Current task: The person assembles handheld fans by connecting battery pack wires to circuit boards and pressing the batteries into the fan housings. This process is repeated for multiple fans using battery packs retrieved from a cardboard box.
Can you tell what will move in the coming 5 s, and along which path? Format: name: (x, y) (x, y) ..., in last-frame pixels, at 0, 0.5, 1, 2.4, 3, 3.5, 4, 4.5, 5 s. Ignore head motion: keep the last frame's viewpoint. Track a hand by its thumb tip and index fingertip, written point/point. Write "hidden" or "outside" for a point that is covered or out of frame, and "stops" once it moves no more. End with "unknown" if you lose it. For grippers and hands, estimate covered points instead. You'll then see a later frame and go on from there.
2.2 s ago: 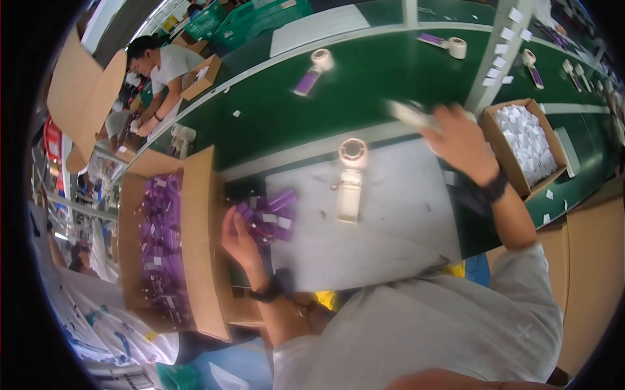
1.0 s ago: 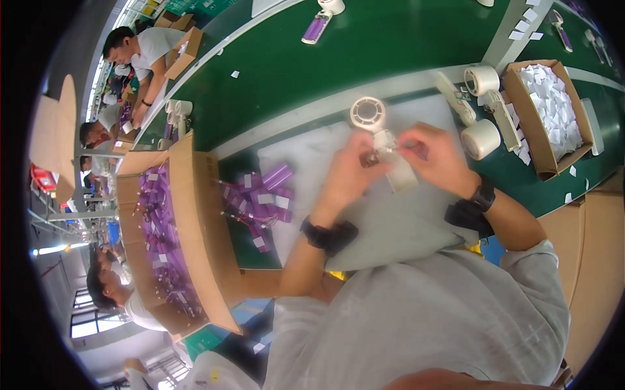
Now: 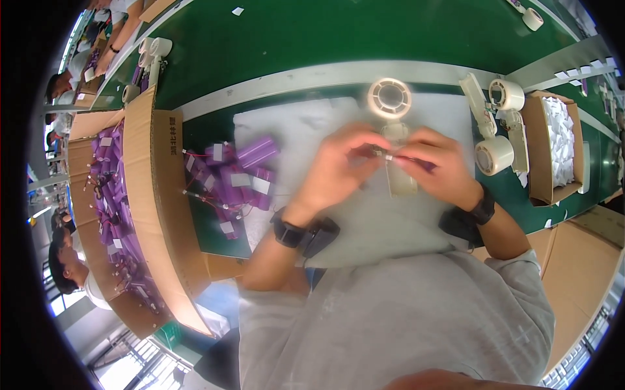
white handheld fan housing: (396, 139) (392, 144) (400, 144) (394, 145) (397, 143) (399, 145) (403, 144) (410, 144) (413, 144)
purple battery pack: (422, 164) (419, 165) hidden (417, 159) (417, 155) (418, 156) (429, 155) (434, 157) (435, 162)
left hand: (375, 163)/(389, 145) (385, 161)/(387, 148) (392, 156)/(392, 148) (379, 159)/(392, 133) (379, 155)/(389, 138) (380, 155)/(393, 139) (393, 158)/(399, 134) (399, 162)/(407, 132) (396, 155)/(408, 129)
right hand: (398, 164)/(396, 153) (395, 159)/(396, 152) (402, 155)/(401, 149) (393, 156)/(393, 142) (397, 153)/(397, 133) (398, 153)/(394, 133) (404, 151)/(403, 134) (415, 154)/(415, 142) (417, 154)/(417, 143)

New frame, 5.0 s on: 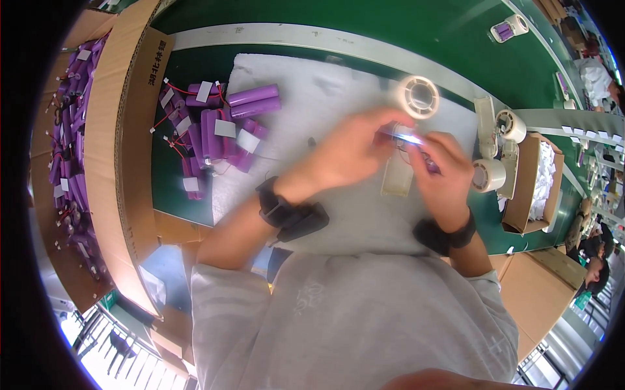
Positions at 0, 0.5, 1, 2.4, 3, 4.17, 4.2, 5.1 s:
white handheld fan housing: (407, 138) (407, 136) (396, 141) (394, 137) (389, 130) stops
purple battery pack: (429, 162) (435, 149) (425, 159) (419, 154) (420, 152) (407, 174) (404, 173) (392, 158)
small white adhesive backing paper: hidden hidden (432, 168) (426, 165) (507, 102) stops
left hand: (389, 144)/(410, 122) (388, 138)/(413, 128) (387, 136)/(410, 129) (380, 136)/(403, 124) (382, 131)/(405, 118) (391, 135)/(406, 122) (390, 135)/(406, 122) (385, 136)/(406, 123)
right hand: (410, 149)/(415, 138) (410, 142)/(422, 127) (430, 171)/(431, 149) (427, 162)/(430, 158) (502, 115)/(509, 108) (411, 202)/(408, 147) (407, 199)/(405, 145) (392, 185)/(397, 158)

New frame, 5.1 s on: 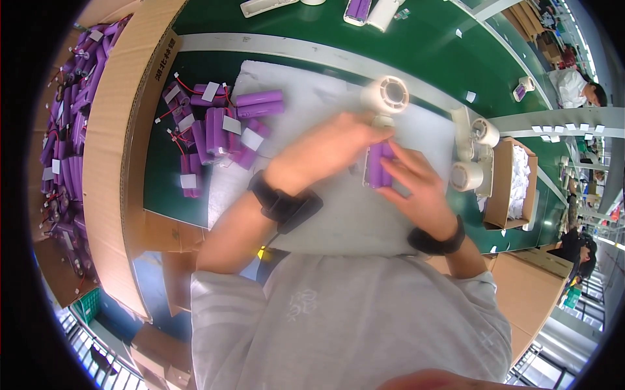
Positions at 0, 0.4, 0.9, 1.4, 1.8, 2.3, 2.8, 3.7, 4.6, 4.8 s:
white handheld fan housing: (382, 134) (382, 132) (386, 130) (387, 129) (383, 131) (476, 66) (487, 75) (506, 94) stops
purple battery pack: (380, 164) (380, 163) (384, 162) (381, 159) (378, 163) hidden hidden (499, 95) stops
white handheld fan housing: (387, 9) (387, 9) (387, 9) (387, 9) (387, 9) (387, 9) (468, 38) (353, 181) (397, 147) (402, 140)
purple battery pack: (260, 103) (260, 103) (260, 103) (260, 103) (260, 103) (260, 103) (260, 103) (268, 106) (448, 136) (417, 151)
left hand: (373, 143)/(392, 131) (377, 146)/(395, 128) (380, 162)/(396, 129) (374, 157)/(390, 128) (373, 155)/(389, 125) (371, 131)/(378, 110) (380, 123)/(384, 112) (386, 147)/(393, 128) (383, 150)/(383, 141) (372, 147)/(378, 140)
right hand: (380, 190)/(384, 164) (381, 186)/(387, 164) (384, 183)/(398, 170) (375, 182)/(382, 143) (373, 182)/(380, 146) (429, 53)/(445, 45) (460, 34)/(465, 31) (284, 107)/(270, 89) (425, 131)/(416, 98) (391, 149)/(400, 141)

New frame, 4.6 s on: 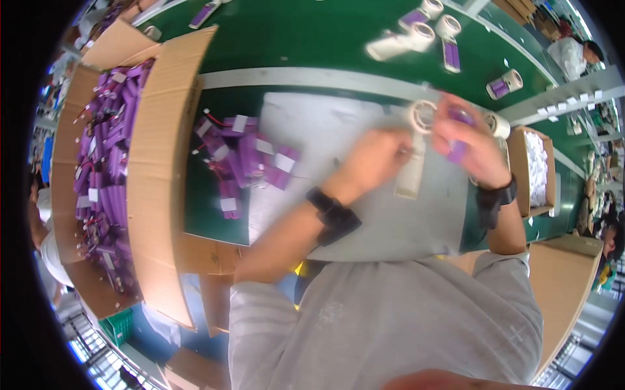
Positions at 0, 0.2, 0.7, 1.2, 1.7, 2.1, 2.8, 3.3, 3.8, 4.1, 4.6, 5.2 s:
purple battery pack: (458, 135) (437, 155) (419, 174) (438, 170) (433, 173) (431, 175) (433, 163) (437, 162) (433, 173) (432, 175) (439, 167) (436, 169)
left hand: (407, 160)/(406, 151) (397, 158)/(401, 151) (381, 164)/(393, 156) (391, 169)/(395, 160) (388, 167)/(397, 149) (388, 166)/(396, 146) (391, 163)/(403, 150) (401, 164)/(410, 142) (399, 173)/(410, 147) (400, 174)/(411, 146) (406, 162)/(416, 144) (392, 159)/(410, 151)
right hand: (439, 135)/(427, 106) (414, 157)/(421, 149) (401, 170)/(408, 163) (409, 168)/(409, 160) (405, 171)/(401, 161) (406, 171)/(403, 161) (407, 164)/(413, 145) (408, 163)/(412, 151) (415, 171)/(419, 162) (414, 170)/(418, 163) (416, 163)/(422, 155) (433, 171)/(434, 160)

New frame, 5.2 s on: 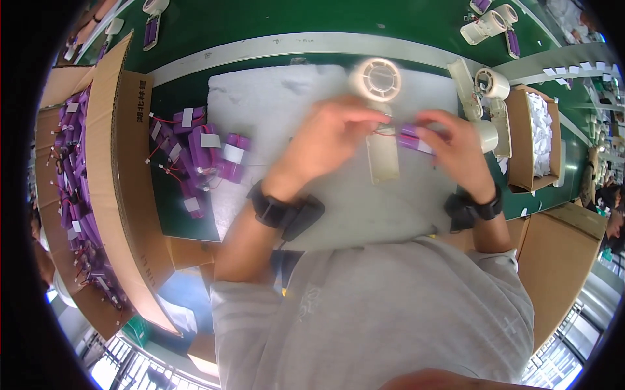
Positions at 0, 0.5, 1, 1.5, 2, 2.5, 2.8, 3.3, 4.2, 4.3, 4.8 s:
white handheld fan housing: (380, 123) (377, 122) (377, 122) (378, 123) (372, 120) (368, 117) (369, 119) (367, 119) (365, 115) (365, 114) (367, 110)
purple battery pack: (417, 139) (409, 135) (409, 135) (409, 135) (408, 132) (406, 132) (398, 172) (383, 161) (370, 147) (369, 146) (368, 140)
small white adhesive backing paper: (426, 144) (420, 134) (421, 133) (421, 132) hidden hidden hidden hidden hidden hidden hidden
left hand: (365, 129)/(386, 118) (367, 134)/(384, 118) (365, 131)/(384, 117) (366, 133)/(384, 119) (360, 132)/(378, 117) (361, 127)/(377, 110) (366, 129)/(381, 110) (366, 127)/(381, 110) (365, 140)/(383, 110) (366, 144)/(380, 109) (365, 143)/(373, 110)
right hand: (416, 138)/(417, 125) (422, 149)/(426, 142) (427, 142)/(429, 138) (425, 142)/(429, 137) (428, 141)/(425, 131) (408, 141)/(395, 104) (414, 193)/(384, 142) (395, 187)/(383, 129) (377, 170)/(382, 135) (375, 169)/(382, 131) (372, 167)/(380, 133)

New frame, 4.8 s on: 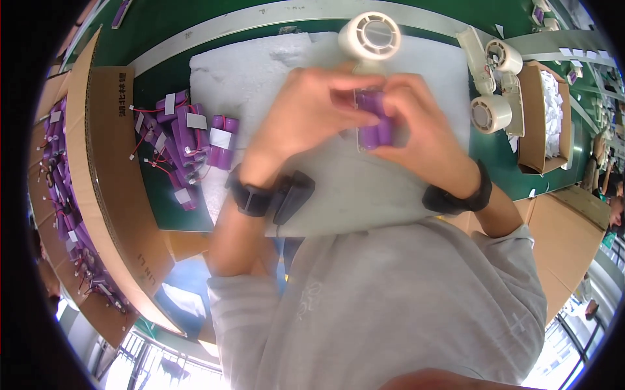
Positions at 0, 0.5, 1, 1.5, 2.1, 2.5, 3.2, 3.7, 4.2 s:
white handheld fan housing: (371, 84) (380, 90) (377, 92) outside stops
purple battery pack: (374, 119) (381, 125) (375, 131) outside stops
white handheld fan housing: hidden hidden hidden hidden hidden hidden (383, 83) (381, 89) (388, 95)
purple battery pack: (192, 129) (192, 129) (192, 129) (192, 129) (192, 129) (192, 129) (334, 98) (412, 95) (405, 115)
left hand: (369, 119)/(377, 83) (368, 121)/(378, 86) (366, 123)/(380, 84) (319, 82)/(320, 47) (339, 83)/(344, 66) (285, 56)/(277, 36) (198, 115)/(199, 106) (370, 107)/(370, 82) (370, 119)/(383, 96)
right hand: (377, 145)/(385, 109) (370, 146)/(379, 111) (377, 155)/(368, 105) (554, 33)/(563, 23) (565, 47)/(567, 44) (616, 151)/(620, 137) (391, 105)/(399, 74) (386, 102)/(393, 82) (386, 113)/(388, 99)

